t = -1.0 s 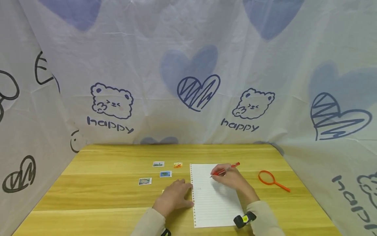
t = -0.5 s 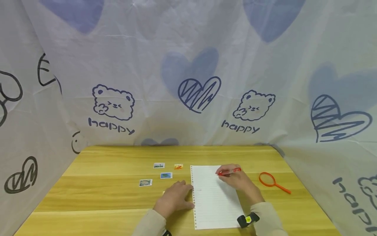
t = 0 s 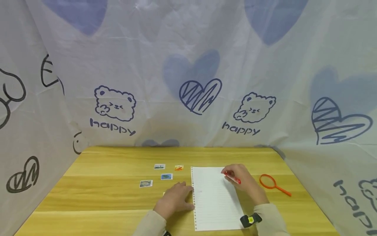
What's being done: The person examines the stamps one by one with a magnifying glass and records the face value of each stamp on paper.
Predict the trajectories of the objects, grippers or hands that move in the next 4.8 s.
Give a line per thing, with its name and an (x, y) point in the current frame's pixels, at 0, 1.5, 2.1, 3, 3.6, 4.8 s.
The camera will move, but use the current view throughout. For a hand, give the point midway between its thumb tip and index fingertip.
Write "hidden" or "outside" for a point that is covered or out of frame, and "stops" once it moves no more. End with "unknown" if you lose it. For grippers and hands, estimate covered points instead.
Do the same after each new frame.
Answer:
red pen: (232, 178) (245, 194) (249, 198) (251, 198) (249, 198) (247, 196)
right hand: (221, 172) (241, 180) (243, 184) (243, 184) (243, 183) (239, 175)

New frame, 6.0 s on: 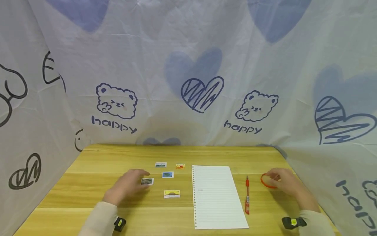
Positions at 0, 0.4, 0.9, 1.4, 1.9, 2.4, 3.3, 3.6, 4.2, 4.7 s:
orange magnifying glass: (272, 184) (272, 184) (272, 184) (279, 186) (275, 186) (276, 185) (271, 182) (251, 173) (228, 164) (216, 164)
right hand: (261, 176) (268, 179) (272, 181) (274, 182) (276, 184) (277, 186) (272, 182) (256, 172) (234, 164) (221, 164)

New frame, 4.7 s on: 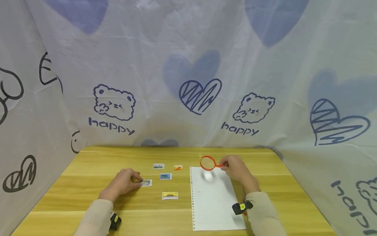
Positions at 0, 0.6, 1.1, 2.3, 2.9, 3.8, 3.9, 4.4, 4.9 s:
orange magnifying glass: (216, 165) (201, 166) (189, 168) (167, 172) (161, 176) (159, 179) stops
right hand: (218, 165) (204, 166) (192, 166) (172, 171) (167, 173) (164, 176) stops

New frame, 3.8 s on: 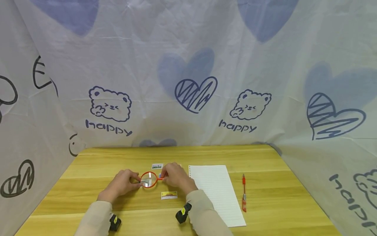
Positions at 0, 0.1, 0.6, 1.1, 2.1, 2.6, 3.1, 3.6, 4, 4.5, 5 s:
orange magnifying glass: (157, 179) (157, 179) (158, 180) (159, 180) (159, 180) (173, 176) (191, 173) (209, 171) (222, 170) (238, 170) (246, 170)
right hand: (163, 176) (163, 176) (165, 176) (164, 177) (165, 177) (178, 173) (194, 170) (213, 169) (225, 168) (239, 170) (247, 170)

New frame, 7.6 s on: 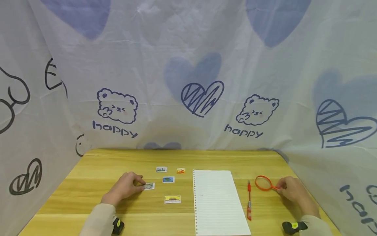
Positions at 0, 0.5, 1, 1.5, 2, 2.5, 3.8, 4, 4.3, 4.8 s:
orange magnifying glass: (272, 187) (273, 187) (276, 186) (277, 188) stops
left hand: (146, 183) (146, 183) (147, 183) (147, 183) (146, 183) (147, 183) (175, 184) (182, 186) (190, 189) (196, 195)
right hand: (272, 185) (273, 186) (277, 187) (278, 188) (278, 189) (274, 180) (247, 181) (245, 183) (245, 185) (244, 186)

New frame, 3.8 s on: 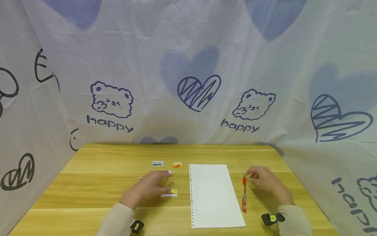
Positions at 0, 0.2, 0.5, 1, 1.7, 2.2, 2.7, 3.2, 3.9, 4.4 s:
red pen: (244, 193) (244, 193) (244, 193) (245, 193) (245, 193) (244, 193) (243, 192) (244, 192) (241, 175) (242, 164)
left hand: (171, 179) (179, 181) (187, 184) (192, 189) stops
right hand: (243, 175) (241, 177) (240, 179) (239, 180) (240, 181) (240, 182) (241, 181) (241, 181) (237, 174) (232, 171)

